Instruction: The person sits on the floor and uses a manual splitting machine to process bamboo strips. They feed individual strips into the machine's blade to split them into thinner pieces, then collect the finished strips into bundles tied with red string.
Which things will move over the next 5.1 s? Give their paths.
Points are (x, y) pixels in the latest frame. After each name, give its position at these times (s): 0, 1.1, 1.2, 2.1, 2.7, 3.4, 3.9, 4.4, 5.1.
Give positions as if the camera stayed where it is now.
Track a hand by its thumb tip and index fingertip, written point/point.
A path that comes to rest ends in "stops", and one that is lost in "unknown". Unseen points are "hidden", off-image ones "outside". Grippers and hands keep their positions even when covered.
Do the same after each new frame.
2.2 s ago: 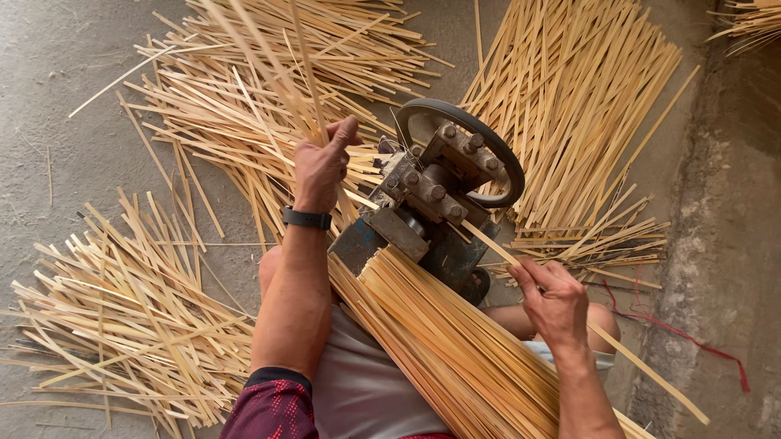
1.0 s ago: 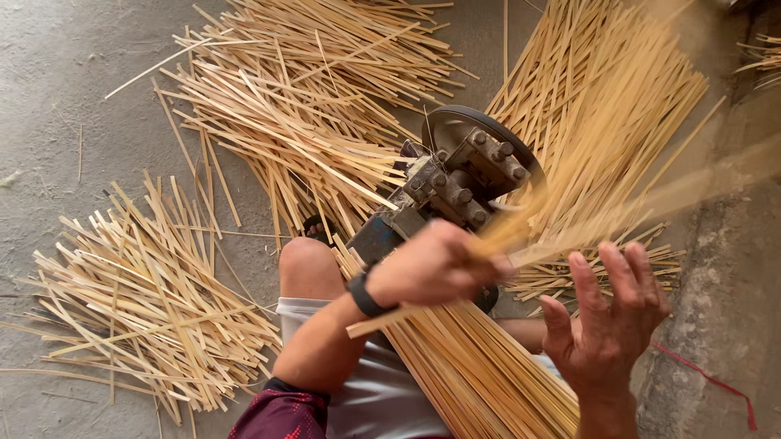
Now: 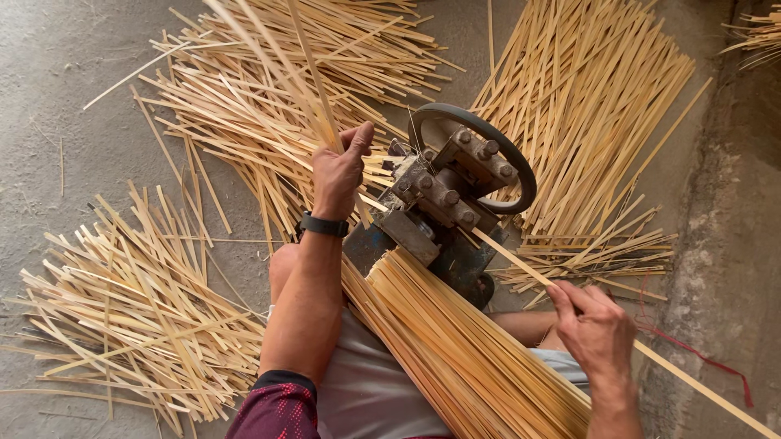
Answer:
bunch of split bamboo strips: (305, 98) (207, 89) (201, 95) (268, 89) (311, 95) (285, 86) (600, 166) (330, 100) (344, 96)
bamboo strip: (622, 335) (281, 136) (269, 139) hidden hidden hidden hidden hidden hidden
bamboo strip: hidden hidden hidden (583, 343) (596, 341) (375, 153) (590, 228) (610, 311) (523, 272)
left hand: (366, 130)/(371, 138) (289, 103)/(308, 101) (281, 101)/(304, 101) (309, 105)/(337, 113) (360, 118)/(368, 123) (326, 100)/(344, 98) (516, 270)/(536, 275) (378, 135)/(405, 145) (387, 130)/(386, 132)
right hand: (552, 290)/(559, 283) (512, 345)/(513, 340) (508, 350)/(511, 344) (580, 343)/(582, 332) (544, 292)/(548, 301) (520, 290)/(522, 287) (599, 251)/(600, 218) (635, 335)/(628, 333) (549, 297)/(554, 294)

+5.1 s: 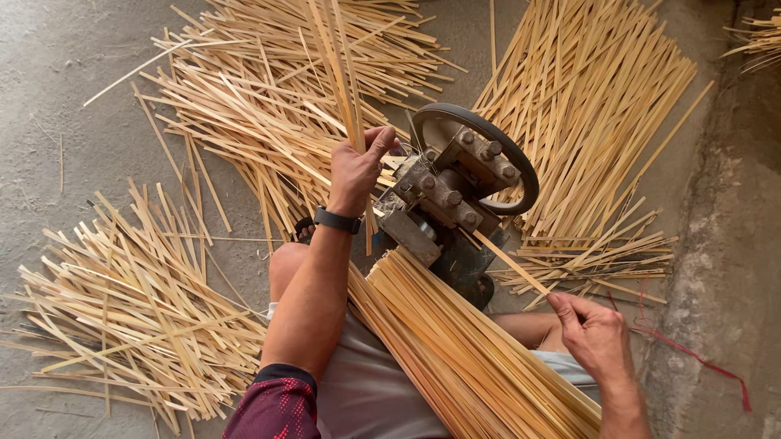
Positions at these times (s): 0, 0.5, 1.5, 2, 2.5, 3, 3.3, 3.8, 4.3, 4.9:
bunch of split bamboo strips: (345, 98) (283, 98) (378, 95) (343, 97) (324, 91) (225, 95) (134, 127) (267, 89) (314, 95) (223, 101)
bamboo strip: (525, 274) (302, 110) (595, 332) (515, 264) (342, 122) hidden hidden hidden hidden hidden
bamboo strip: hidden hidden hidden hidden hidden hidden (555, 358) (599, 349) (399, 165) hidden
left hand: (388, 132)/(388, 133) (345, 123)/(348, 126) (392, 149)/(413, 150) (388, 131)/(393, 134) (358, 112)/(375, 120) (290, 97)/(313, 94) (190, 104)/(207, 94) (327, 124)/(326, 142) (369, 122)/(376, 124) (287, 102)/(309, 103)
right hand: (551, 300)/(556, 297) (516, 338)/(518, 328) (562, 309)/(568, 299) (518, 273)/(524, 263) (503, 337)/(502, 329) (525, 352)/(527, 336) (535, 351)/(536, 338) (530, 297)/(538, 282) (515, 317)/(517, 305) (555, 324)/(559, 312)

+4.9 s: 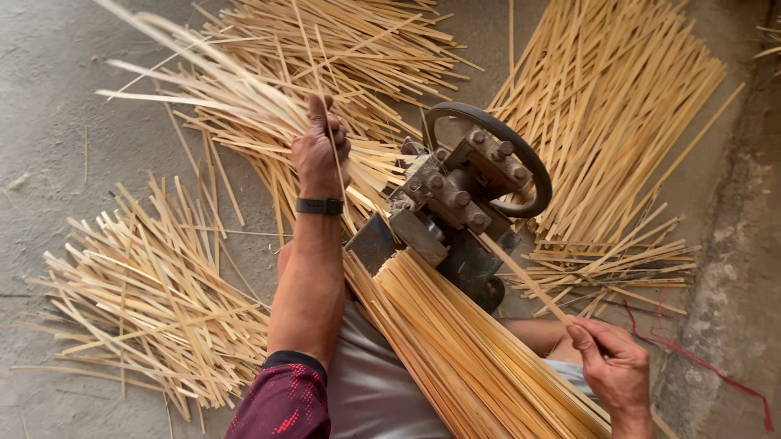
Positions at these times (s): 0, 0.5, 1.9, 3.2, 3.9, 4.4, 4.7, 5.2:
bunch of split bamboo strips: (250, 98) (270, 79) (647, 192) (339, 85) (292, 82) (337, 92) (344, 95) (327, 96)
bamboo strip: (580, 335) (546, 291) (692, 289) (367, 118) hidden hidden hidden hidden
bamboo strip: hidden hidden hidden hidden (589, 376) (606, 360) (542, 286) (365, 109)
left hand: (311, 100)/(331, 102) (333, 101)/(332, 108) (550, 240)/(570, 242) (378, 110)/(393, 118) (335, 96)/(356, 106) (387, 121)/(385, 131) (398, 126)/(397, 128) (371, 109)/(381, 106)
right hand: (570, 329)/(574, 317) (535, 285)/(539, 274) (690, 305)/(659, 299) (523, 354)/(523, 346) (558, 355)/(558, 347) (565, 320)/(569, 318) (548, 294)/(551, 288) (518, 344)/(517, 337)

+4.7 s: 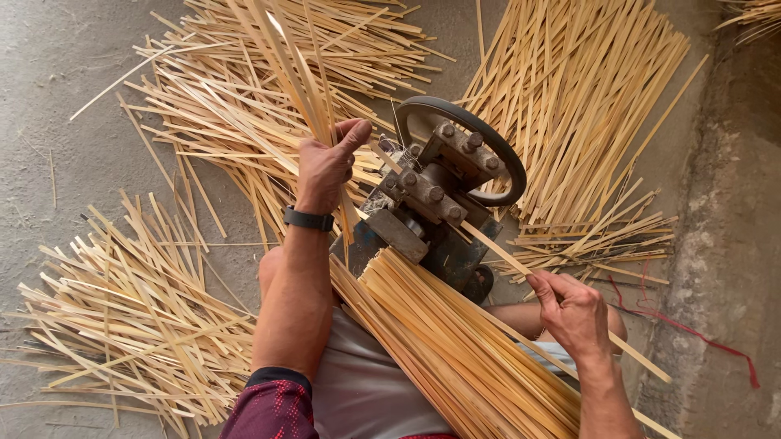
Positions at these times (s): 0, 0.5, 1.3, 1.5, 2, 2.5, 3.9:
bunch of split bamboo strips: (305, 100) (288, 102) (199, 104) (264, 94) (279, 97) (302, 108) (323, 99)
bamboo strip: (525, 271) (329, 111) (293, 94) (266, 51) hidden hidden hidden
bamboo strip: hidden hidden (594, 327) (558, 298) (333, 118) (389, 132) (394, 162)
left hand: (363, 125)/(364, 127) (335, 111)/(345, 107) (276, 107)/(279, 113) (321, 111)/(326, 122) (333, 110)/(343, 112) (363, 157)/(377, 163) (365, 119)/(379, 128)
right hand: (531, 278)/(534, 272) (508, 330)/(506, 323) (555, 295)/(557, 287) (532, 280)/(536, 271) (518, 292)/(522, 287) (532, 288)/(549, 259) (524, 297)/(527, 284)

